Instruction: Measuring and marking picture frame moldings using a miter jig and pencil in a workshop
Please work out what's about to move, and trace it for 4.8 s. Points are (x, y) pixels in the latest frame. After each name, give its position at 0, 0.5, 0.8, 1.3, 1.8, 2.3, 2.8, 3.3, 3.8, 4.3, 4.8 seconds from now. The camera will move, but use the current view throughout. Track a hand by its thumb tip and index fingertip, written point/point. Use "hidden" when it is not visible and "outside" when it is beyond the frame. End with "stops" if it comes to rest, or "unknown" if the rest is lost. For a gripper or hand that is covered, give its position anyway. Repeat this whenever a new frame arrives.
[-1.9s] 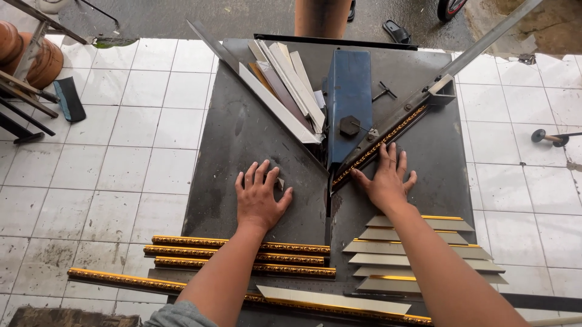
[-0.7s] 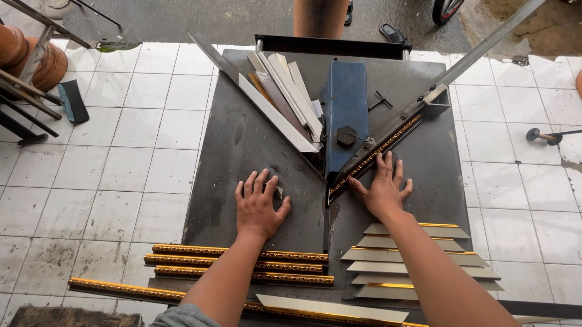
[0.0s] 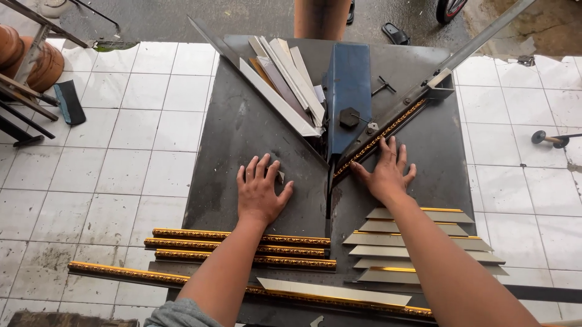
gold patterned frame molding strip: (379, 141) (379, 158) (379, 160) (379, 161) (380, 132) (381, 155) (380, 158) (380, 157) (381, 129) (379, 141) (380, 152)
dark sliding miter saw table: (328, 175) (327, 195) (328, 197) (327, 198) (329, 165) (329, 192) (329, 194) (329, 193) (331, 161) (330, 175) (330, 188)
left hand: (292, 184)/(278, 166) (290, 200)/(277, 183) (290, 202)/(277, 185) (290, 204)/(277, 186) (293, 174)/(280, 157) (292, 197)/(279, 179) (292, 200)/(278, 182) (293, 201)/(278, 181) (293, 170)/(281, 155) (293, 182)/(281, 165) (291, 194)/(279, 177)
right hand: (354, 165)/(382, 140) (354, 182)/(383, 157) (354, 184)/(382, 159) (354, 186)/(383, 160) (354, 155)/(383, 132) (355, 178)/(384, 154) (356, 181)/(384, 156) (356, 180)/(383, 155) (357, 153)/(384, 129) (356, 164)/(383, 140) (355, 176)/(383, 151)

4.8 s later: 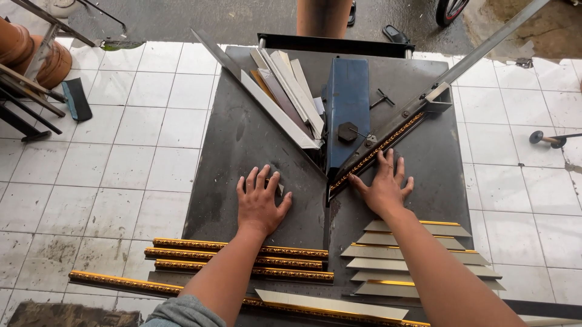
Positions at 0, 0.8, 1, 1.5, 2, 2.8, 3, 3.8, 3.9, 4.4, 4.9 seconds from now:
gold patterned frame molding strip: (376, 153) (375, 156) (377, 143) (376, 138) (377, 152) (375, 147) (377, 129) (374, 140) (375, 142) (385, 137) (386, 136)
dark sliding miter saw table: (326, 188) (326, 191) (327, 177) (327, 172) (326, 186) (325, 183) (328, 163) (328, 182) stops
left hand: (290, 194)/(278, 177) (290, 196)/(278, 179) (291, 183)/(278, 167) (289, 176)/(280, 160) (288, 191)/(279, 175) (290, 186)/(279, 169) (288, 166)/(281, 152) (290, 168)/(285, 152) (330, 181)/(333, 165) (412, 150)/(399, 129) (407, 142)/(396, 139)
right hand: (352, 177)/(379, 153) (353, 179)/(379, 155) (353, 166)/(380, 143) (352, 161)/(379, 138) (352, 176)/(380, 152) (350, 170)/(378, 147) (353, 152)/(380, 130) (349, 163)/(377, 141) (350, 166)/(377, 143) (376, 162)/(385, 150) (442, 150)/(435, 149)

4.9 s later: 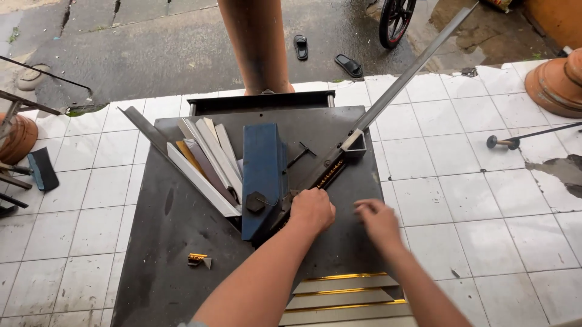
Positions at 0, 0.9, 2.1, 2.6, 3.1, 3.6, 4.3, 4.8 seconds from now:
right hand: (358, 208)/(354, 206) (339, 136)/(338, 137) (332, 140)/(334, 139) (325, 152)/(344, 145) (331, 149)/(344, 145) (330, 149)/(342, 144) (341, 136)/(355, 135) (341, 136)/(355, 131)

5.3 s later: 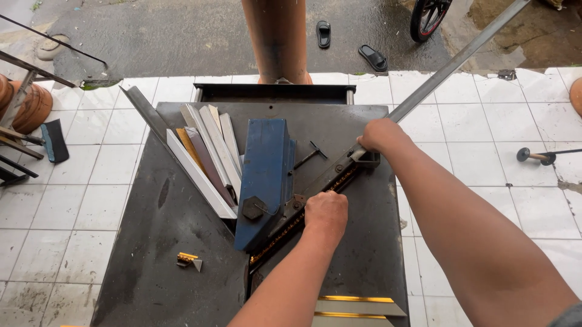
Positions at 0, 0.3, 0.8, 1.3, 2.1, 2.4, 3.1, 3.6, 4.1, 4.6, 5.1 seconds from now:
gold patterned frame molding strip: (305, 216) (304, 216) (306, 220) (310, 252) (288, 326) (279, 325) (295, 241) (292, 233) (298, 223) stops
left hand: (329, 217)/(330, 214) (328, 218)/(331, 220) (327, 220)/(329, 211) (317, 257)/(321, 233) outside outside outside (196, 296)/(194, 255) (200, 291)/(200, 240) unknown
right hand: (358, 140)/(374, 142) (344, 151)/(358, 144) (342, 156)/(360, 152) (349, 275)/(346, 267) (340, 298)/(335, 306) (316, 300)/(310, 310) (279, 258)/(292, 244) (270, 266)/(289, 240) (281, 242)/(305, 218) (279, 246)/(306, 216) (269, 248)/(304, 215)

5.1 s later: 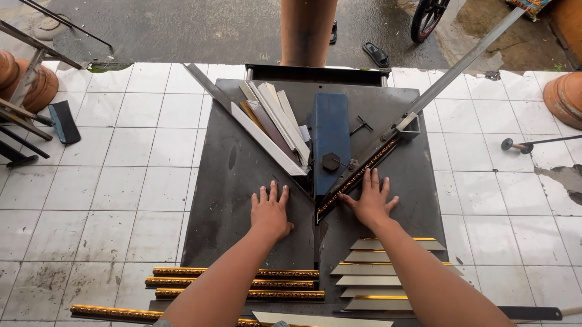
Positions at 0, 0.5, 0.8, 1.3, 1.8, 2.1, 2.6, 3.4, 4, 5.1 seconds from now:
gold patterned frame molding strip: (357, 179) (357, 159) (357, 160) (358, 181) (357, 207) (315, 227) (225, 249) stops
small gold molding offcuts: (262, 213) (262, 213) (262, 213) (262, 213) (262, 213) (262, 213) (262, 210) (384, 260) (487, 257) hidden
dark sliding miter saw table: (316, 212) (316, 185) (317, 186) (315, 217) (312, 211) stops
left hand: (291, 227)/(285, 188) (293, 200)/(287, 164) (293, 201)/(287, 166) (289, 230)/(284, 199) (269, 286)/(270, 305) (245, 291)/(248, 287) (225, 311)/(226, 306) (322, 298)/(325, 296) (486, 240)/(469, 230) (424, 206)/(456, 215)
right hand: (342, 195)/(368, 170) (340, 169)/(367, 147) (342, 172)/(367, 149) (339, 200)/(365, 178) (356, 223)/(355, 212) (303, 252)/(298, 244) (272, 241)/(244, 226) (401, 266)/(397, 254) (534, 251)/(523, 242) (452, 258)/(418, 217)

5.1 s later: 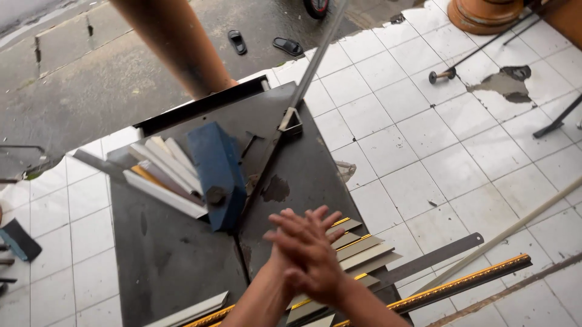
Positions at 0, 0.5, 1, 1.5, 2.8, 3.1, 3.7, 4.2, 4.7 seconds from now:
gold patterned frame molding strip: (211, 319) (211, 319) (193, 325) (205, 231) (199, 213) (199, 212) (189, 187) (194, 206) (188, 254)
dark sliding miter saw table: (236, 238) (236, 238) (236, 238) (236, 238) (236, 244) (234, 245) (228, 213) (232, 240) (229, 252)
left hand: (290, 212)/(326, 206) (172, 313)/(188, 295) outside outside (212, 284)/(201, 247) (211, 284)/(202, 247) (200, 249)/(199, 216) (204, 280)/(202, 242) (204, 289)/(198, 264)
right hand: (286, 272)/(266, 235) (252, 299)/(251, 289) outside/(231, 322) (235, 282)/(237, 273) (290, 241)/(274, 222) (289, 241)/(272, 222) (283, 210)/(267, 193) (279, 236)/(274, 214) (245, 312)/(243, 308)

